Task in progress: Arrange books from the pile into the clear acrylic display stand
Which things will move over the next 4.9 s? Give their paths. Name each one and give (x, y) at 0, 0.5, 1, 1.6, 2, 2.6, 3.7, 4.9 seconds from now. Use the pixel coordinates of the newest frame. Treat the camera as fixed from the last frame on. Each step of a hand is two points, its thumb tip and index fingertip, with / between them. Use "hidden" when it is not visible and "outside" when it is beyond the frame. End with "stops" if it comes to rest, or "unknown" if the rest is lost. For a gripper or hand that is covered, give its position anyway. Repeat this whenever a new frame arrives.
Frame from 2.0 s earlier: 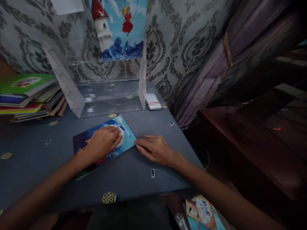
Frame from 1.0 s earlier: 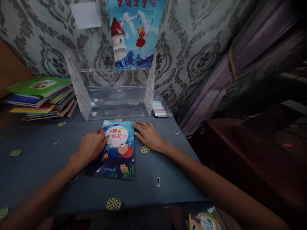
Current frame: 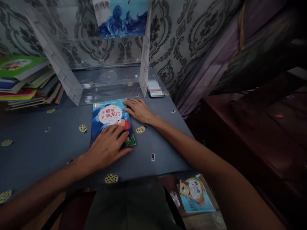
left hand: (131, 145)/(128, 132) (132, 144)/(130, 134) (130, 142)/(130, 135) (130, 145)/(130, 136) (123, 134)/(125, 124) (112, 121)/(114, 112) (109, 117)/(106, 109) (97, 110)/(95, 108)
right hand: (125, 109)/(123, 103) (128, 116)/(123, 112) (138, 126)/(128, 125) (134, 151)/(130, 152) (132, 149)/(127, 148) (117, 113)/(116, 104) (123, 153)/(124, 122) (119, 115)/(122, 102)

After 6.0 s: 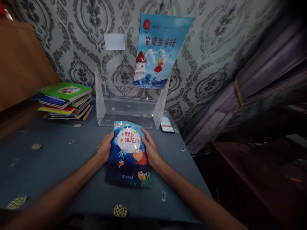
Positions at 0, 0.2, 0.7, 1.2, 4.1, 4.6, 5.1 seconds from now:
blue picture book with orange carp cover: (129, 151) (129, 151) (129, 151) (129, 151) (133, 135) (134, 131) (137, 123)
left hand: (115, 132)/(116, 130) (115, 131)/(120, 132) (115, 130)/(123, 133) (115, 130)/(124, 133) (116, 128)/(118, 134) (121, 128)/(120, 127) (124, 119)/(122, 122)
right hand: (141, 136)/(141, 128) (143, 135)/(142, 127) (144, 136)/(143, 127) (144, 136)/(143, 127) (150, 144)/(148, 138) (151, 138)/(147, 134) (154, 128)/(150, 127)

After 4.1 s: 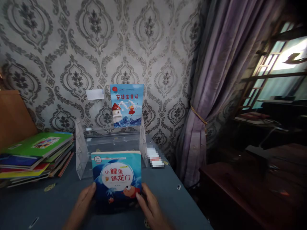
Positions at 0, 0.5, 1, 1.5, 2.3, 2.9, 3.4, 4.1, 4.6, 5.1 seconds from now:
blue picture book with orange carp cover: (118, 185) (117, 180) (119, 170) (124, 103) (125, 111) (128, 115) (126, 115) (128, 122) stops
left hand: (97, 182)/(101, 187) (101, 183)/(102, 178) (103, 170)/(103, 172) (107, 106)/(105, 112) (110, 114)/(109, 118) (112, 118)/(113, 119) (110, 117)/(111, 119) (114, 126)/(113, 124) (112, 126)/(113, 123) (114, 124)/(111, 118)
right hand: (138, 195)/(136, 184) (137, 186)/(133, 179) (138, 173)/(134, 170) (141, 107)/(138, 110) (139, 114)/(137, 115) (142, 116)/(140, 117) (141, 116)/(137, 117) (142, 122)/(141, 119) (143, 123)/(141, 121) (143, 125)/(142, 123)

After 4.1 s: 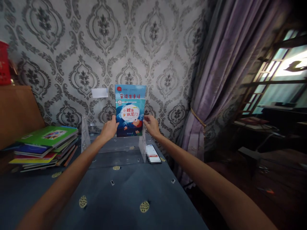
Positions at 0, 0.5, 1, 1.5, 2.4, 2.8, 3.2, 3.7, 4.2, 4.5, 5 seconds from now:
left hand: (118, 123)/(116, 121) (116, 123)/(116, 120) (117, 121)/(114, 115) (117, 122)/(115, 113) (117, 122)/(113, 114) (117, 122)/(113, 114) (117, 122)/(113, 114) (117, 118)/(114, 114) (116, 118)/(115, 116) (116, 117)/(115, 116) (116, 119)/(113, 114)

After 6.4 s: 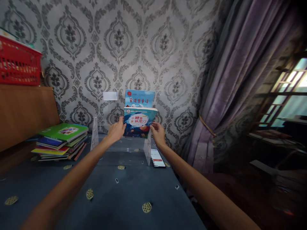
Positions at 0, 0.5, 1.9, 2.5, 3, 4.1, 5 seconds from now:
green Journey to the West book: (65, 132) (65, 132) (61, 142) (53, 157) (39, 196) (96, 211) (123, 194)
left hand: (124, 124)/(123, 120) (97, 140)/(99, 135) (52, 159)/(60, 146) (37, 183)/(55, 161) outside/(41, 198) (104, 229)/(111, 215) (107, 154)/(113, 159)
right hand: (150, 125)/(150, 123) (146, 155)/(145, 152) (138, 173)/(137, 173) (138, 173)/(137, 173) (138, 174)/(136, 174) (124, 206)/(121, 195) (137, 185)/(130, 190)

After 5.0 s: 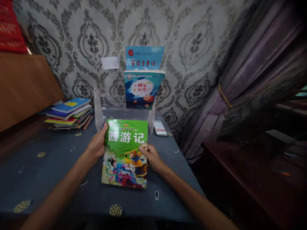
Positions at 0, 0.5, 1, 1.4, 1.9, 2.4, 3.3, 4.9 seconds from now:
green Journey to the West book: (126, 153) (132, 164) (132, 165) (133, 166) (132, 161) (133, 160) (133, 163) (129, 163)
left hand: (110, 122)/(117, 127) (115, 142)/(113, 141) (114, 145)/(117, 144) (112, 146)/(118, 145) (113, 146)/(118, 144) (113, 146)/(119, 145) (114, 147)/(119, 143) (115, 146)/(118, 141)
right hand: (139, 147)/(133, 151) (138, 144)/(139, 140) (134, 145)/(130, 144) (114, 152)/(112, 141) (135, 144)/(136, 137) (137, 144)/(138, 137) (137, 160)/(136, 148) (136, 172)/(135, 160)

